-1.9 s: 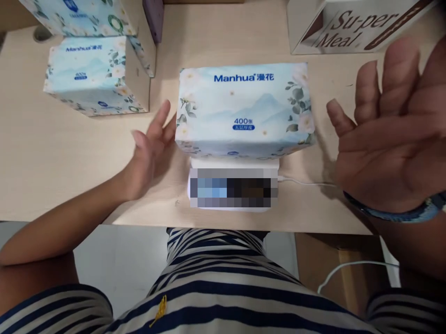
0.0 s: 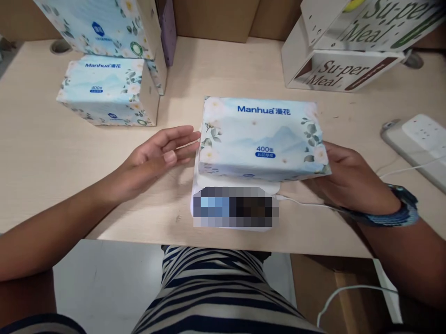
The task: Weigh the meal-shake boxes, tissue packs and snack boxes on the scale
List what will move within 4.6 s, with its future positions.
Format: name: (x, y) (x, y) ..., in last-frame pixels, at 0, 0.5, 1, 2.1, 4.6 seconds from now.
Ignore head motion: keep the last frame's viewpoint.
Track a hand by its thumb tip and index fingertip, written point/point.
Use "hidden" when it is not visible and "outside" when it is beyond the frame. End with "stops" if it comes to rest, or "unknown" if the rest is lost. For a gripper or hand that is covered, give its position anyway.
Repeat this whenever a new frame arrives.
left hand: (178, 156)/(195, 132) (183, 144)/(194, 135) (184, 145)/(193, 136) (190, 174)/(208, 135) (130, 176)/(176, 107)
right hand: (295, 156)/(284, 147) (299, 167)/(296, 160) (298, 168)/(290, 160) (288, 166)/(280, 154) (344, 141)/(273, 152)

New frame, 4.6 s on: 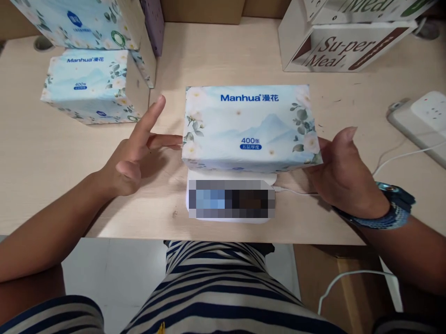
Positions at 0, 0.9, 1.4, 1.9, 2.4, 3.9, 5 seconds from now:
left hand: (116, 174)/(161, 99) (145, 189)/(172, 108) (154, 186)/(174, 108) (171, 169)/(189, 120) (174, 172)/(190, 121) (180, 169)/(191, 116) (177, 169)/(195, 118)
right hand: (341, 126)/(268, 142) (295, 149)/(268, 141) (278, 166)/(269, 146) (276, 168)/(269, 155) (279, 166)/(272, 158) (271, 176)/(280, 153) (286, 158)/(282, 161)

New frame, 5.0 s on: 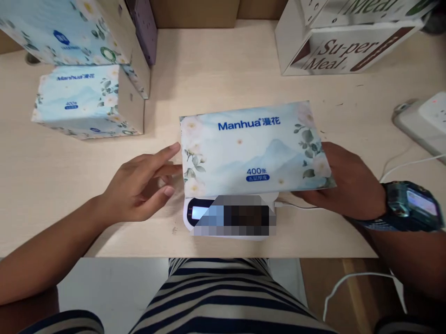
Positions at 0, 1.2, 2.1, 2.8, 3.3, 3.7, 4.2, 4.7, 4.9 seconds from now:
blue floral Manhua tissue pack: (255, 149) (268, 155) (269, 175) (265, 168) (272, 157) (265, 161) stops
left hand: (176, 190)/(192, 142) (165, 187)/(180, 146) (171, 191)/(194, 162) (175, 199)/(196, 166) (173, 191)/(197, 169) (171, 187)/(196, 166) (173, 187)/(200, 166) (173, 187)/(198, 165) (172, 187)/(196, 166)
right hand: (291, 172)/(287, 175) (296, 171)/(276, 166) (321, 221)/(296, 212) (335, 198)/(285, 198) unknown

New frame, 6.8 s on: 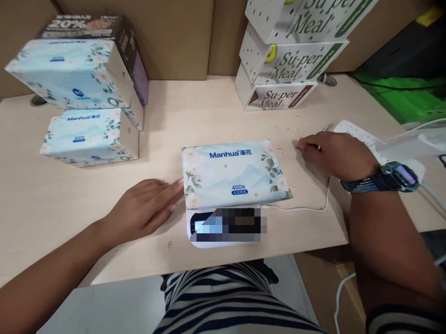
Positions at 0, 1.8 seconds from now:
blue floral Manhua tissue pack: (89, 136) (103, 161)
left hand: (174, 206)/(193, 183) outside/(64, 118)
right hand: (311, 145)/(300, 145) (137, 150)/(116, 111)

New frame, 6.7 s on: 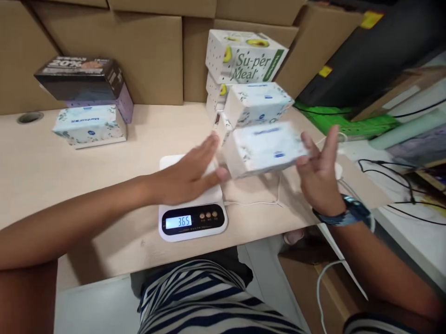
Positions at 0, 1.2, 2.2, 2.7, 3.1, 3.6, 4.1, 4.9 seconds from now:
blue floral Manhua tissue pack: (266, 148) (254, 149) stops
blue floral Manhua tissue pack: (91, 125) (106, 124) (187, 166) (187, 166) (187, 166) (187, 166) (182, 168) (268, 128)
left hand: (224, 181)/(223, 138) (68, 134)/(78, 115) (115, 196)/(130, 168) (121, 196)/(138, 168) (119, 194)/(137, 168) (114, 192)/(132, 167) (136, 210)/(155, 170) (242, 106)/(248, 122)
right hand: (291, 165)/(330, 125) (106, 83)/(109, 112) (237, 176)/(238, 142) (244, 175)/(241, 140) (239, 174)/(234, 143) (240, 174)/(234, 145) (216, 204)/(216, 152) (290, 119)/(302, 100)

